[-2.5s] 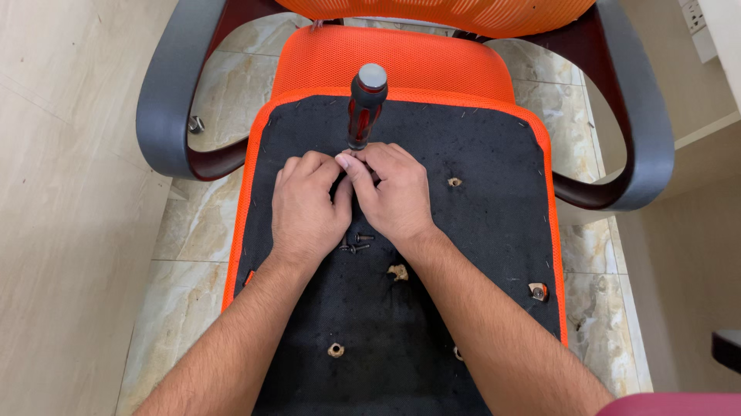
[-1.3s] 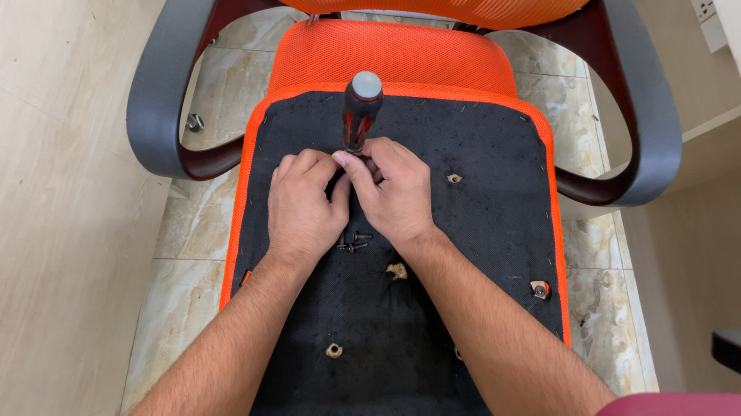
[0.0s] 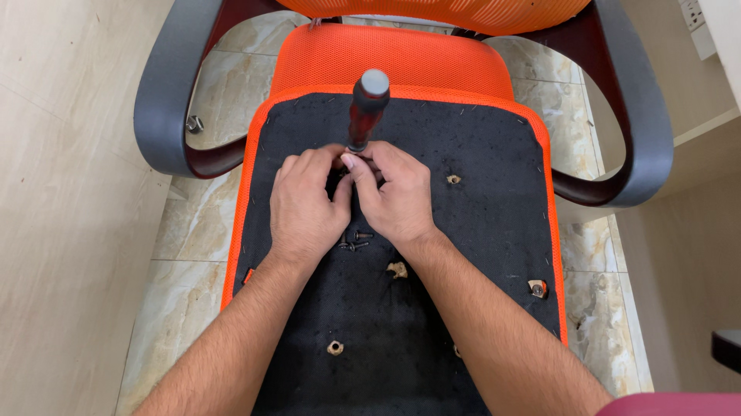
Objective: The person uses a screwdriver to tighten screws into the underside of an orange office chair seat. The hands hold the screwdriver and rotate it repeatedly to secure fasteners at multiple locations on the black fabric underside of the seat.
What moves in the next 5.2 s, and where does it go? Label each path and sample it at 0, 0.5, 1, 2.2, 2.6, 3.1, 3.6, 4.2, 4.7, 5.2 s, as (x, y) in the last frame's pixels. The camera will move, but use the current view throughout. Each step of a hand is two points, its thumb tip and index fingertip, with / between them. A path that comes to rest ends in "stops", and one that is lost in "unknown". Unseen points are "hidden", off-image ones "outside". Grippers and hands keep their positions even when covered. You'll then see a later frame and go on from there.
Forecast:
left hand: (348, 179)/(342, 153) (350, 178)/(343, 169) (349, 179)/(344, 167) (348, 178)/(343, 166) (348, 177)/(342, 166) (346, 177)/(344, 168) (347, 177)/(347, 168) stops
right hand: (348, 156)/(353, 156) (347, 157)/(357, 160) (350, 155)/(351, 153) (349, 154)/(352, 157) (346, 156)/(353, 159) (362, 148)/(355, 126) (358, 146)/(366, 132) (358, 147)/(370, 132) (355, 152)/(363, 141) (354, 155)/(359, 125)

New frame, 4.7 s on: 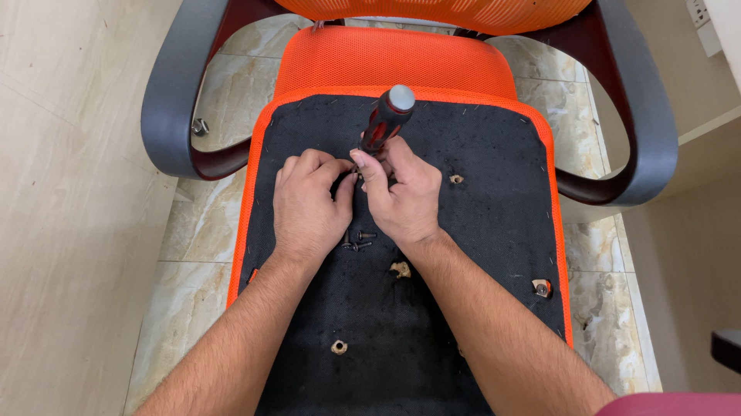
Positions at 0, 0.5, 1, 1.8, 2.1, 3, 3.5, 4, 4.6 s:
red and black screwdriver: (375, 139) (370, 139) (369, 130) (358, 130) (361, 132) (411, 136) (534, 162) (549, 167) (546, 167)
left hand: (353, 178)/(350, 169) (352, 174)/(351, 164) (353, 171)/(348, 161) (350, 174)/(346, 160) (349, 174)/(345, 162) (351, 176)/(350, 163) (351, 181)/(350, 163) (357, 194)/(355, 175) (368, 228)/(351, 210)
right hand: (357, 153)/(366, 142) (357, 156)/(361, 127) (361, 149)/(381, 95) (340, 142)/(358, 120) (344, 146)/(349, 123) (389, 137)/(401, 121) (526, 151)/(517, 152) (540, 156)/(534, 156) (529, 158)/(540, 151)

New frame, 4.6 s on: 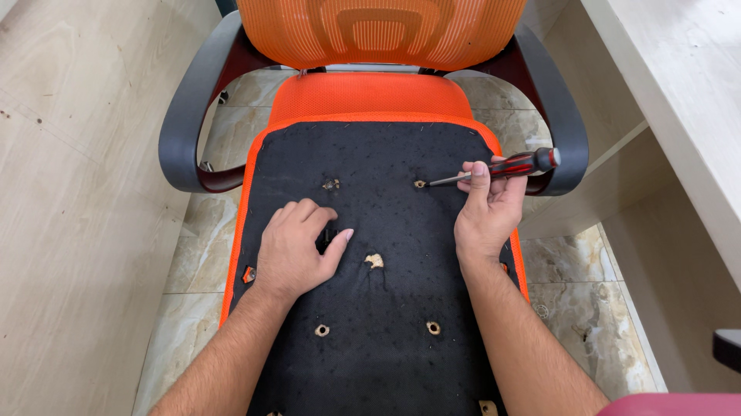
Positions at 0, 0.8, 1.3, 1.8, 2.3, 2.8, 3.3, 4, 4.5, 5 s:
red and black screwdriver: (498, 170) (461, 173) (461, 173) (459, 173) (458, 174) (448, 175) (359, 196) stops
small dark metal screw: hidden hidden hidden hidden hidden (352, 205) (375, 210) (398, 198) (397, 204) (415, 186)
left hand: (348, 235)/(333, 220) (344, 233)/(334, 228) (349, 231)/(337, 226) (350, 233)/(344, 227) (349, 238)/(350, 231) (354, 208)/(352, 200) (380, 215)/(374, 200) (396, 243)/(393, 201) (395, 247)/(393, 202) (396, 244)/(392, 208)
right hand: (482, 164)/(493, 157) (439, 174)/(443, 165) (439, 174)/(439, 167) (438, 174)/(437, 167) (438, 173)/(437, 167) (435, 187)/(443, 172) (385, 225)/(385, 196) (401, 204)/(404, 197) (398, 211)/(397, 197) (414, 189)/(415, 178)

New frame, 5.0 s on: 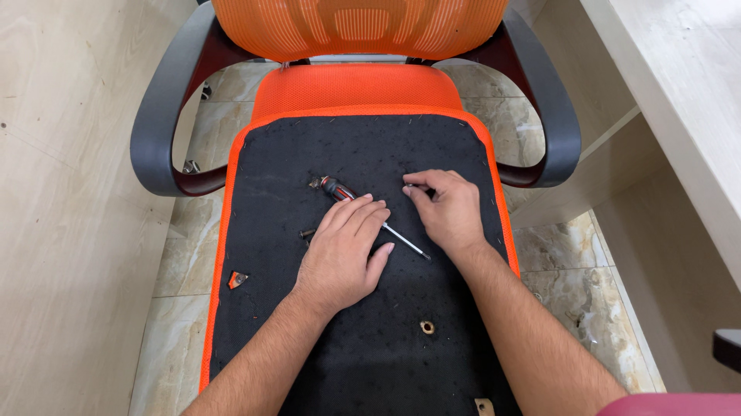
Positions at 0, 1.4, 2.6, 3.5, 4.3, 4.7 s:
right hand: (408, 190)/(409, 178) (408, 178)/(415, 173) (405, 185)/(409, 178) (411, 178)/(424, 187) (411, 185)/(422, 188) (415, 173)/(426, 189)

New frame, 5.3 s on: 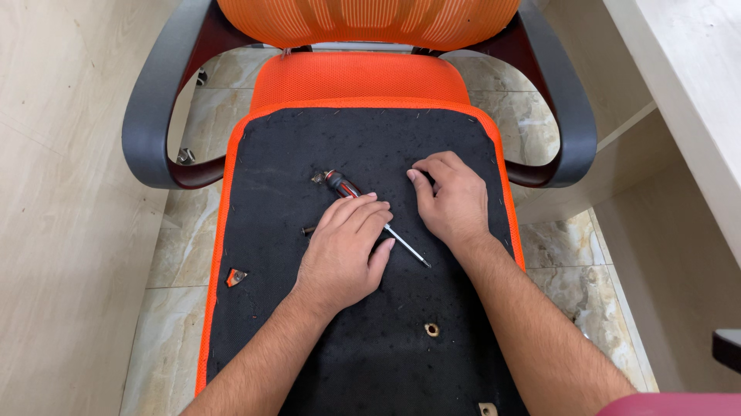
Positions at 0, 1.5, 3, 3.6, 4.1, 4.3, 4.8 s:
red and black screwdriver: (355, 195) (355, 195) (474, 138) (477, 143) (464, 141) (452, 136) (451, 130)
left hand: (391, 243)/(389, 217) (390, 241)/(391, 213) (390, 238)/(375, 210) (388, 237)/(375, 212) stops
right hand: (410, 174)/(415, 170) (398, 206)/(405, 207) (436, 158)/(435, 154) (441, 160)/(440, 156) (431, 162)/(434, 157) (427, 162)/(428, 159) (423, 158)/(429, 157)

